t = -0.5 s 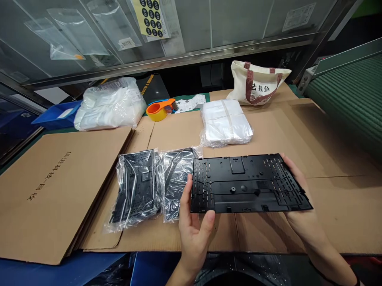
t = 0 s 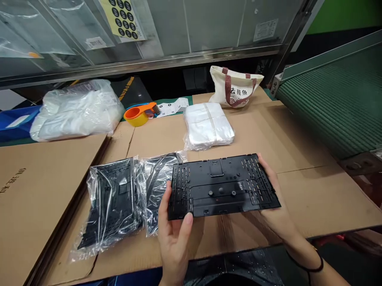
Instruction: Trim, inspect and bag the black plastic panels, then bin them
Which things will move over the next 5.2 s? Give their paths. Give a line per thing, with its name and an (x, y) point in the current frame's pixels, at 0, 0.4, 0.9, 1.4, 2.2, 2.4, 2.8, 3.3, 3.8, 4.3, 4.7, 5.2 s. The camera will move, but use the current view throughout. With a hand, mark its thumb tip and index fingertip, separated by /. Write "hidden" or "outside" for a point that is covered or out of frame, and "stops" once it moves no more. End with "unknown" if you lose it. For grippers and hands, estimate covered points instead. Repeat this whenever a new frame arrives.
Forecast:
black plastic panel: (222, 187) (217, 191) (252, 153) (274, 156) (239, 151) (234, 152) (237, 150) (232, 152) (226, 176) (241, 167) (230, 173) (240, 160)
clear plastic bag: hidden hidden hidden (210, 124) (205, 127) (204, 126) (204, 126) (205, 125) (207, 128) (205, 126) (198, 133) (218, 134)
left hand: (187, 212)/(167, 189) (180, 212)/(162, 189) (176, 173)/(176, 148) (206, 136)/(208, 143) (204, 132)/(205, 135) (204, 130)/(204, 133) (200, 132)/(203, 131) (199, 122)/(199, 120) (200, 128)/(198, 135) (212, 142)/(210, 140) (219, 145)/(223, 143) (224, 154)/(227, 155)
right hand: (247, 190)/(260, 159) (254, 190)/(249, 168) (264, 181)/(261, 183) (282, 182)/(283, 193) (247, 172)/(242, 172) (243, 172)/(239, 177) (244, 173)/(241, 179) (241, 172)/(241, 182) (253, 188)/(247, 189) (250, 191)/(246, 189) (243, 191)/(243, 192) (248, 187)/(245, 185)

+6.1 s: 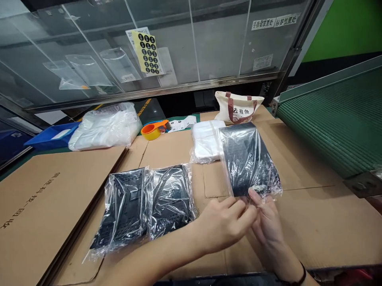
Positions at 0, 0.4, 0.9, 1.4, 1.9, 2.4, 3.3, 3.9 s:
black plastic panel: (248, 160) (239, 161) (243, 159) (238, 164) (215, 164) (189, 174) (129, 205) (130, 204)
clear plastic bag: (248, 160) (239, 163) (243, 160) (237, 166) (218, 167) (190, 176) (129, 207) (130, 206)
left hand: (252, 216)/(249, 216) (227, 190)/(226, 171) (210, 160)/(214, 156) (197, 149)/(192, 143) (222, 181)/(220, 164) (179, 188)/(176, 175) (100, 202)/(93, 193) (139, 197)/(121, 189)
right hand: (250, 188)/(253, 189) (258, 191)/(255, 174) (259, 192)/(252, 180) (257, 200)/(250, 190) (250, 188)/(250, 180) unknown

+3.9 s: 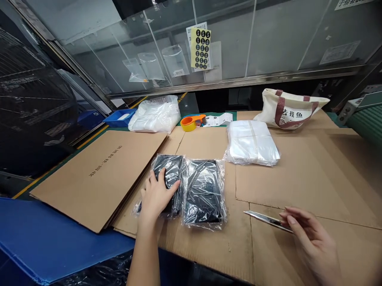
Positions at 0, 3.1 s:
black plastic panel: (164, 183) (156, 187)
clear plastic bag: (164, 184) (155, 189)

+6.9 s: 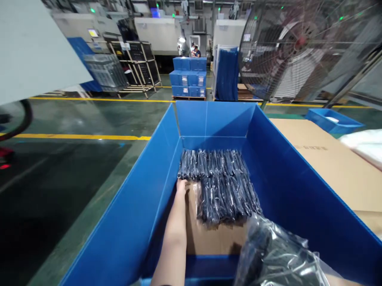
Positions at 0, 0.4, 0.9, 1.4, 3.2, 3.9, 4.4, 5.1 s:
stack of bagged black panels: hidden (241, 204) (190, 166) (183, 171) hidden hidden hidden hidden

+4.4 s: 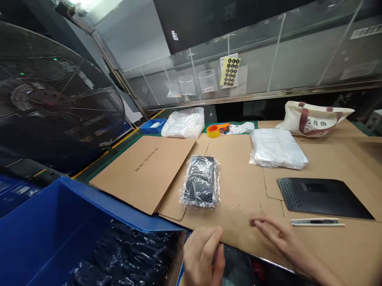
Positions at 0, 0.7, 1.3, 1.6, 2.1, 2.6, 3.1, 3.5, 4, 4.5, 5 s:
black plastic panel: (322, 197) (322, 197) (320, 194) (317, 187) (311, 186) (304, 192) (302, 190) (304, 196) (306, 191) (310, 191) (304, 188)
silver utility knife: (318, 222) (316, 231) (365, 247) stops
left hand: (214, 250)/(220, 237) (276, 191)/(276, 189) (297, 211)/(291, 172) (290, 201)/(290, 169) (293, 187)/(279, 161) (280, 171)/(276, 174) (277, 174)/(272, 167) (285, 179)/(279, 183) (280, 180)/(289, 175) (287, 188)/(293, 179) (294, 192)/(302, 193)
right hand: (259, 226)/(251, 227) (319, 231)/(314, 224) (366, 209)/(359, 203) (349, 177)/(336, 171) (347, 186)/(334, 186) (334, 190)/(321, 187) (335, 190)/(320, 188) (334, 193)/(321, 190) (337, 190)/(323, 187) (338, 190)/(325, 188) (339, 189)/(327, 188)

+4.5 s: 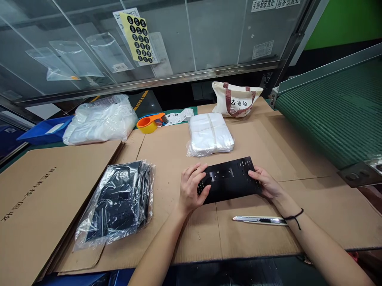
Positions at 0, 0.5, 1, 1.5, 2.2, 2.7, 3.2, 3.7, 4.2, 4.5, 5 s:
black plastic panel: (228, 180) (224, 178) (224, 176) (232, 170) (227, 169) (232, 165) (226, 169) (231, 164) (234, 166) (261, 135) (245, 146)
left hand: (209, 184)/(211, 175) (214, 187)/(219, 188) (239, 201)/(252, 190) (197, 169)/(198, 157) (196, 170)/(198, 159) (208, 180)/(201, 157) (200, 177)/(194, 158) (206, 178)/(192, 156) (200, 174)/(193, 156) (210, 148)/(221, 146) (211, 138)/(208, 143)
right hand: (247, 173)/(242, 170) (248, 172)/(243, 171) (248, 172)/(243, 168) (257, 164)/(249, 161) (250, 168)/(245, 164) (257, 162)/(250, 160) (247, 170)/(249, 155) (249, 171)/(261, 150) (252, 170)/(248, 165) (266, 157)/(264, 156) (255, 164)/(251, 164)

